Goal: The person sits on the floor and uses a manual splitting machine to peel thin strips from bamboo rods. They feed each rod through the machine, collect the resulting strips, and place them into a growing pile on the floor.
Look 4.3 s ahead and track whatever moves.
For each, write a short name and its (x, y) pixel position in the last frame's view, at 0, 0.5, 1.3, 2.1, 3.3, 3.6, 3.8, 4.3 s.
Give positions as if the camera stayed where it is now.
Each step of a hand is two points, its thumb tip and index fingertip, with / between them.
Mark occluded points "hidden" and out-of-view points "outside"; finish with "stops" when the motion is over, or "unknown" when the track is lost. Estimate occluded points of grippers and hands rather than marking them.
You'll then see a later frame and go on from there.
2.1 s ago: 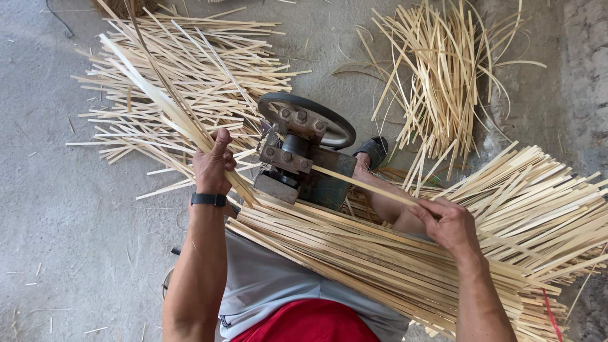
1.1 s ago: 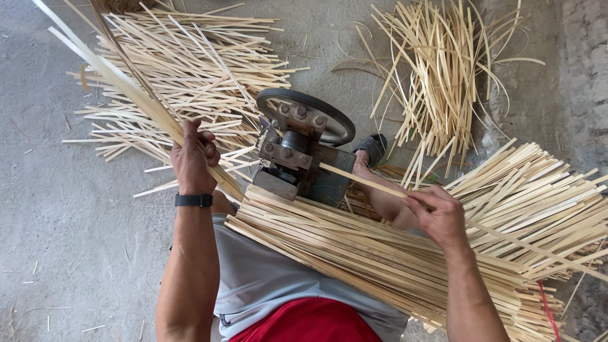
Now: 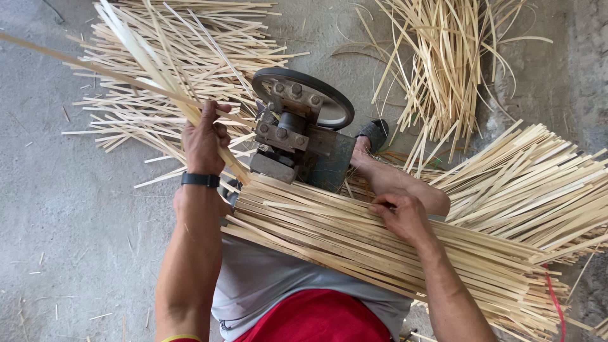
bunch of thin split bamboo strips: (176, 93) (159, 100) (186, 99) (190, 99) (184, 94) (163, 99) (180, 94) (161, 109)
flat bamboo strip: hidden hidden hidden hidden (396, 180) (348, 164) hidden hidden
left hand: (207, 101)/(215, 107) (191, 104)/(199, 110) (212, 105)/(222, 115) (225, 106)/(230, 111) (217, 104)/(219, 109) (212, 104)/(203, 105) (236, 112)/(220, 113) (201, 113)/(171, 110)
right hand: (371, 210)/(374, 204) (417, 190)/(420, 193) (371, 218)/(374, 213) (389, 180)/(391, 177) (371, 178)/(373, 170) (387, 192)/(394, 178) (368, 217)/(370, 203) (412, 208)/(413, 205)

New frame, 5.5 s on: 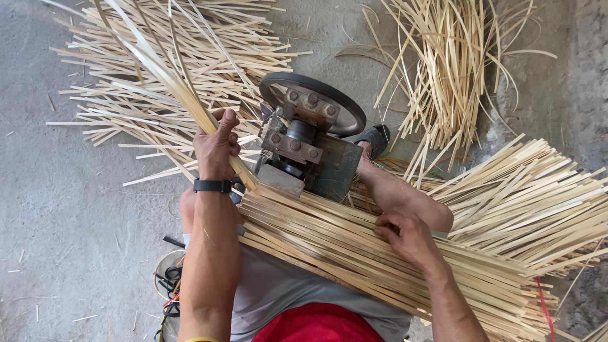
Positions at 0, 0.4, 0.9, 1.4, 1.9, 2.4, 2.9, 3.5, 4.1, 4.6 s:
bunch of thin split bamboo strips: (185, 97) (182, 102) (191, 93) (195, 94) (167, 101) (181, 103) (186, 101) (161, 104) (147, 104) (194, 116)
flat bamboo strip: hidden (458, 217) (385, 182) (128, 70) hidden hidden hidden hidden hidden hidden
flat bamboo strip: hidden hidden hidden hidden (452, 228) (460, 209) (364, 177) (91, 79) hidden hidden
left hand: (229, 112)/(227, 111) (223, 111)/(223, 110) (232, 111)/(231, 110) (227, 106)/(234, 108) (194, 107)/(207, 109) (204, 107)/(214, 112) (220, 106)/(223, 112) (192, 105)/(196, 110) (174, 109)/(186, 107) (226, 163)/(230, 177)
right hand: (377, 231)/(378, 224) (441, 217)/(442, 211) (408, 195)/(410, 188) (377, 231)/(379, 226) (427, 231)/(427, 226) (455, 209)/(459, 205) (416, 198)/(418, 193) (388, 233)/(390, 228) (397, 233)/(396, 229) (314, 196)/(317, 166)

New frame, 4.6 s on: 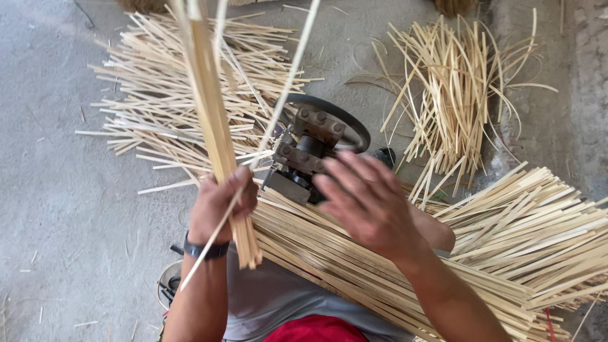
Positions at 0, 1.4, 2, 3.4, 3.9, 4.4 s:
bunch of thin split bamboo strips: (215, 128) (89, 139) (158, 124) (210, 112) (199, 120) (207, 114)
flat bamboo strip: hidden hidden hidden hidden (445, 248) (380, 200)
left hand: (239, 172)/(242, 186) (146, 147)/(155, 151) (192, 120)/(202, 124) (233, 126)/(248, 126) (223, 126)/(233, 120) (239, 125)/(244, 127)
right hand: (320, 207)/(324, 179) (407, 212)/(406, 202) (382, 250)/(381, 241) (378, 245)/(380, 236) (431, 246)/(431, 246) (402, 211)/(404, 210)

